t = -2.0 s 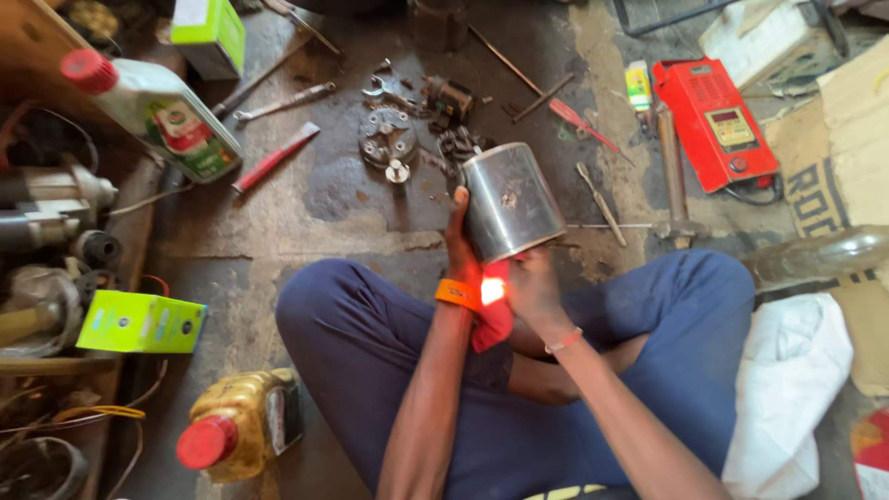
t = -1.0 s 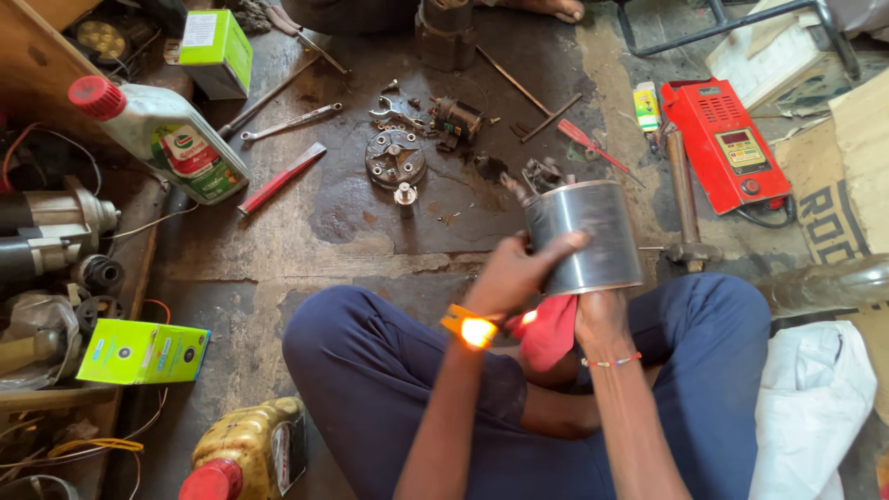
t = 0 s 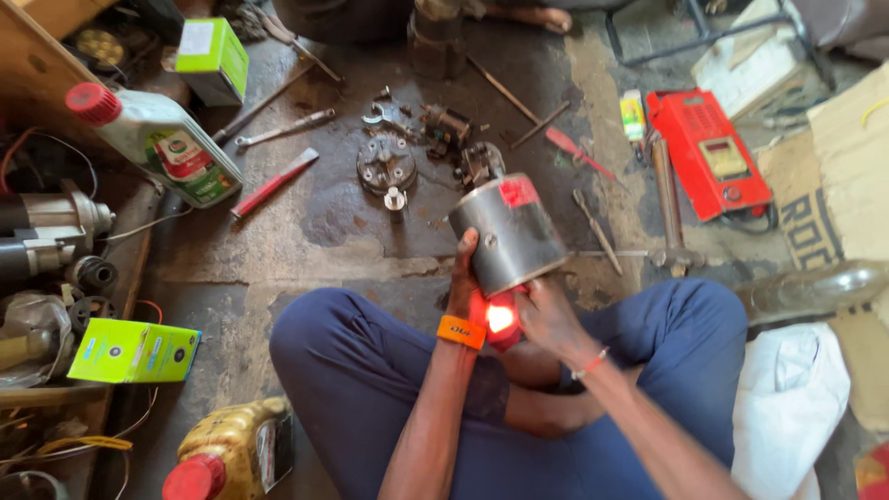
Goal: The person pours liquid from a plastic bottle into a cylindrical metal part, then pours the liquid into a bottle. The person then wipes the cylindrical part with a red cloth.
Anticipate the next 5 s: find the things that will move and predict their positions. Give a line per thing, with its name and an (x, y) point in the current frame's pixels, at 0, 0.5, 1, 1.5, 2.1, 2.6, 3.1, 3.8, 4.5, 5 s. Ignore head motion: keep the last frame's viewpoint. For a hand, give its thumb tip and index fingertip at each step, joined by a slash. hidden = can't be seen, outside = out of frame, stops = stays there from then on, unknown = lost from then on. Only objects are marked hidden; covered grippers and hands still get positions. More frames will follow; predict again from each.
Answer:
cylindrical metal motor housing: (507, 232) (506, 235) (525, 246) (516, 238) (500, 227) (499, 236) (497, 234) (517, 237) (515, 246) (514, 256)
red cloth: (497, 318) (495, 338) (515, 324) (506, 326) (502, 316) (506, 320) (500, 305) (498, 310) (452, 202) (467, 218)
left hand: (462, 238)/(496, 230) (467, 232)/(499, 221) (481, 239)/(517, 233) (479, 237)/(512, 229) (462, 228)/(496, 218) (469, 231)/(497, 224) (467, 232)/(497, 225) (475, 236)/(510, 226) (487, 236)/(499, 211) (489, 242)/(506, 230)
right hand: (510, 292)/(502, 275) (507, 283)/(503, 267) (540, 256)/(518, 242) (505, 273)/(501, 253) (508, 289)/(493, 270) (508, 288)/(503, 271) (504, 269)/(497, 260) (551, 239)/(523, 222) (526, 262)/(523, 235) (519, 265)/(527, 234)

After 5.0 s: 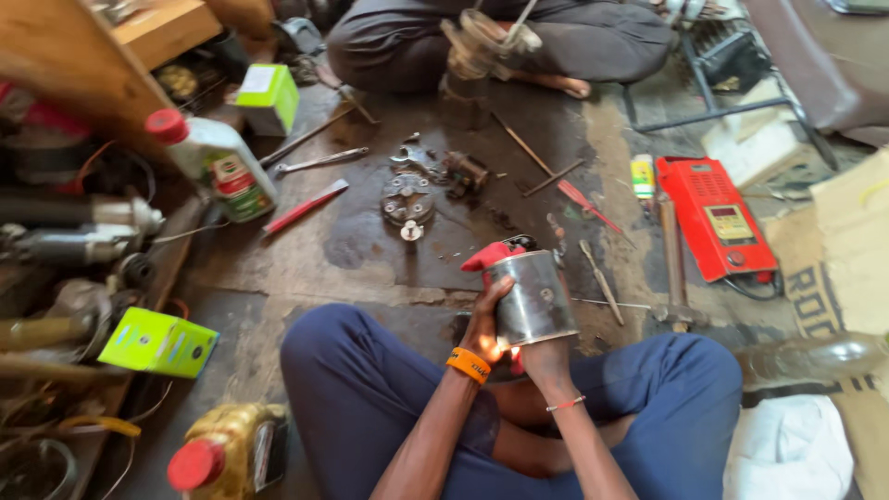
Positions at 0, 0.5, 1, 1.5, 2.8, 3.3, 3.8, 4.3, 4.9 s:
cylindrical metal motor housing: (529, 297) (548, 313) (554, 317) (523, 317) (520, 291) (538, 324) (520, 294) (519, 291) (519, 299)
red cloth: (489, 258) (516, 259) (528, 273) (562, 347) (539, 385) (567, 379) (529, 359) (507, 371) (515, 370)
left hand: (507, 281)/(523, 273) (528, 293)/(543, 280) (559, 317)/(532, 300) (510, 292)/(504, 283) (485, 271)/(506, 269) (499, 295)/(528, 290) (510, 277)/(493, 250) (542, 321)/(491, 253) (530, 333)/(494, 262)
right hand: (533, 307)/(543, 279) (556, 316)/(537, 299) (563, 323)/(551, 311) (509, 327)/(509, 310) (557, 379)/(543, 357) (564, 276)/(544, 262) (553, 279)/(538, 271) (544, 321)/(534, 309) (543, 308)/(528, 309)

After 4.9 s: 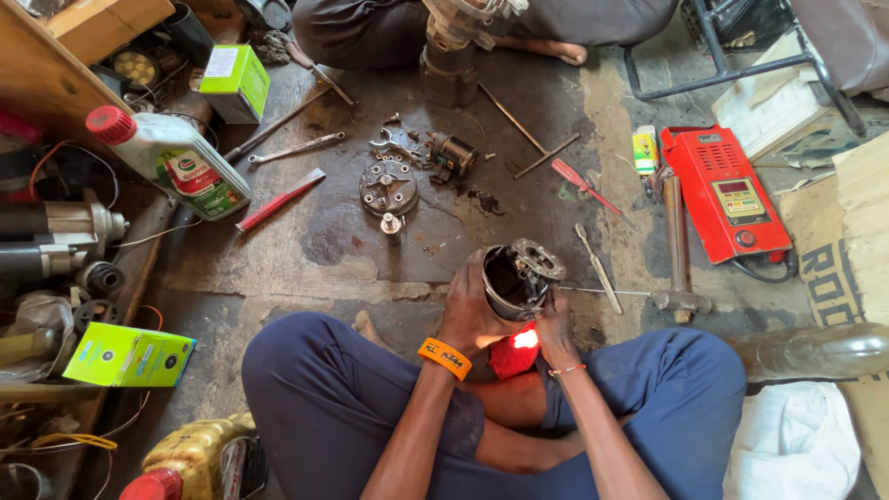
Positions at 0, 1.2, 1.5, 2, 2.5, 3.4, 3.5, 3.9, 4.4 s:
cylindrical metal motor housing: (517, 282) (504, 292) (505, 293) (511, 296) (524, 294) (530, 302) (526, 301) (525, 307) (534, 303)
red cloth: (514, 353) (479, 281) (477, 305) (489, 318) (572, 317) (586, 310) (576, 310) (560, 323) (571, 328)
left hand: (527, 321)/(487, 247) (484, 256)/(499, 242) (477, 269)/(483, 246) (494, 271)/(496, 255) (510, 277)/(491, 237) (534, 286)/(530, 264) (540, 278)/(532, 266) (532, 273)/(540, 280) (545, 269)/(553, 276)
right hand: (543, 288)/(528, 289) (517, 339)/(494, 312) (500, 351)/(491, 328) (504, 359)/(502, 348) (548, 336)/(546, 325) (591, 342)/(570, 327) (574, 351)/(561, 333) (580, 362)/(555, 337) (540, 363)/(529, 333)

